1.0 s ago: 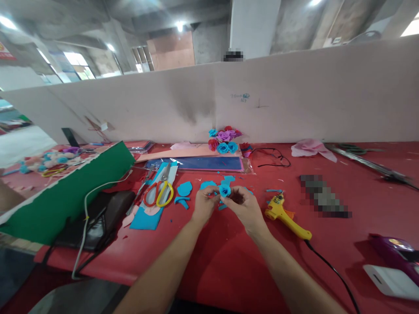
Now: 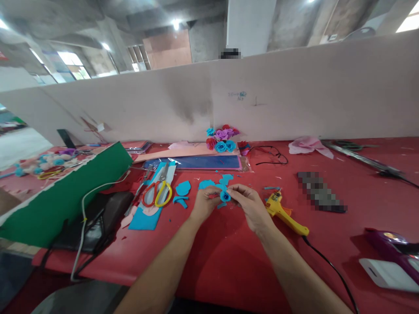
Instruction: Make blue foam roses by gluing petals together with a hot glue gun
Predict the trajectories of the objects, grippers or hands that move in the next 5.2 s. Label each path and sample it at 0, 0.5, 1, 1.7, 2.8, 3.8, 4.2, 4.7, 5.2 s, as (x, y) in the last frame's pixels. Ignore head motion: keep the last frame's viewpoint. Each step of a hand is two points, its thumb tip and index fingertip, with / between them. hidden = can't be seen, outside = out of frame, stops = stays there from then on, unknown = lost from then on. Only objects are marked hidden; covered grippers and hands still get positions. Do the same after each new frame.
right hand: (228, 190)/(228, 194) (229, 190)/(226, 188) (227, 190)/(226, 196) (227, 195)/(227, 199) (232, 195)/(227, 196) (232, 192)/(233, 198) (228, 194)/(228, 199) (228, 197)/(225, 194) (229, 199)/(222, 198)

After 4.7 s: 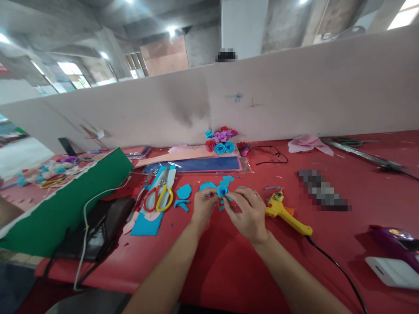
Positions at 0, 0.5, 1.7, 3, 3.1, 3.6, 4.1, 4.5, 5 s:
blue foam rose: (223, 191) (222, 193) (219, 190) (222, 186) (223, 186) (218, 182) (222, 188) (228, 193) (190, 169)
right hand: (229, 199)/(226, 196) (230, 201)/(223, 201) (234, 195)/(229, 193) (226, 196)/(222, 194) (226, 196)/(221, 194) (223, 198)/(220, 198) (287, 218)/(286, 207) (289, 218)/(288, 211) (284, 221)/(283, 212)

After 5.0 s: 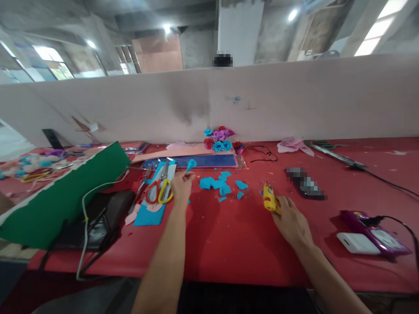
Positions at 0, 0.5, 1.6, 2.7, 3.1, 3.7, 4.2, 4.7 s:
blue foam rose: (192, 164) (187, 172) (196, 166) (218, 172) (216, 171) (206, 170) (202, 169) (220, 177)
left hand: (194, 176)/(193, 176) (185, 182)/(184, 182) (203, 179)/(200, 180) (219, 191)/(217, 189) (215, 191)/(215, 188) (207, 186)/(208, 184) (205, 179)/(205, 176) (224, 190)/(222, 189)
right hand: (276, 209)/(275, 201) (275, 209)/(274, 201) (225, 190)/(224, 184) (222, 190)/(223, 192) (223, 187)/(222, 191) (229, 187)/(230, 191) (231, 189)/(232, 193) (225, 189)/(225, 188)

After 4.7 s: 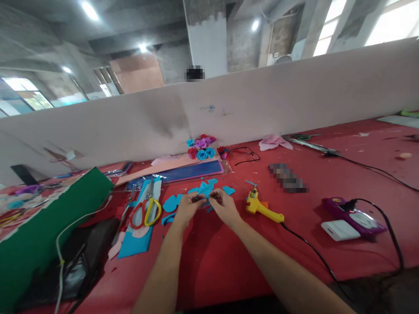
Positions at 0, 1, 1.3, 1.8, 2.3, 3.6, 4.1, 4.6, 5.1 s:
blue foam rose: (203, 188) (198, 182) (202, 183) (200, 183) hidden (223, 194) (223, 193) (219, 194) (207, 187)
yellow hot glue gun: (258, 207) (258, 207) (258, 207) (258, 207) (258, 207) (254, 216) (257, 207) (258, 204) (262, 203)
blue foam petal: (206, 200) (213, 194) (216, 194) (212, 197) (211, 199) (219, 216) (216, 213) (229, 215) (209, 202)
blue foam petal: hidden hidden hidden hidden hidden (241, 218) (245, 206) (250, 198) (251, 200)
left hand: (208, 200)/(207, 199) (208, 192)/(207, 198) (210, 194)/(209, 197) (212, 193)/(209, 187) unknown
right hand: (210, 200)/(210, 198) (218, 190)/(216, 189) (219, 189)/(216, 188) (215, 193)/(213, 194) (211, 196)/(212, 192) (248, 228)/(255, 233) (249, 214)/(253, 226) (263, 203)/(252, 218) (252, 211)/(257, 215)

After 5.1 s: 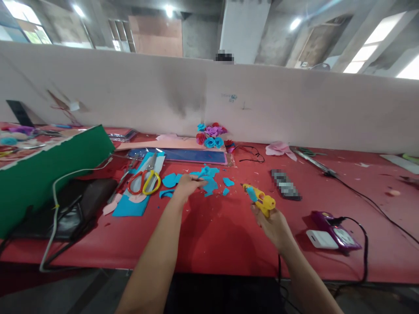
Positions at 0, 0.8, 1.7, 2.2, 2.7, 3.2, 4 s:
blue foam rose: (212, 173) (223, 178) (203, 168) (223, 190) stops
yellow hot glue gun: (261, 200) (242, 202) (265, 200) (244, 213) (237, 213) (236, 212) (244, 207)
blue foam petal: (210, 187) (232, 201) (210, 184) (215, 206) stops
blue foam petal: (252, 194) hidden (239, 212) stops
left hand: (208, 184)/(204, 186) (231, 196)/(224, 199) (204, 178)/(203, 179) (215, 204)/(213, 201) stops
right hand: (252, 204)/(253, 209) (253, 211)/(246, 201) (256, 205)/(253, 205) (242, 218)/(242, 230) (235, 218)/(239, 233) (233, 217)/(238, 232) (241, 212)/(249, 227)

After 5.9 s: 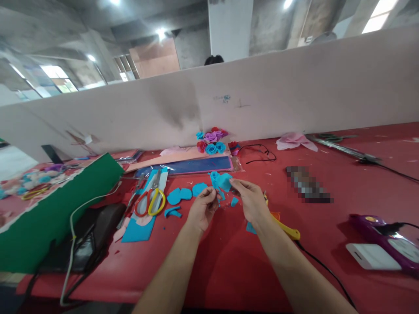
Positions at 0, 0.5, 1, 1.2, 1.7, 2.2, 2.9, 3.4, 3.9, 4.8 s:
blue foam rose: (215, 179) (221, 183) (221, 184) (221, 183) (219, 184) (218, 185) (218, 188) (220, 189) (223, 189) (220, 183)
right hand: (230, 179)/(227, 181) (229, 180)/(225, 183) (229, 181)/(224, 184) (228, 181)/(224, 183) (232, 180)/(226, 180) (218, 193)/(214, 188) (220, 193)/(215, 191) (220, 194)/(216, 189) (217, 194)/(218, 194) (219, 192)/(217, 187)

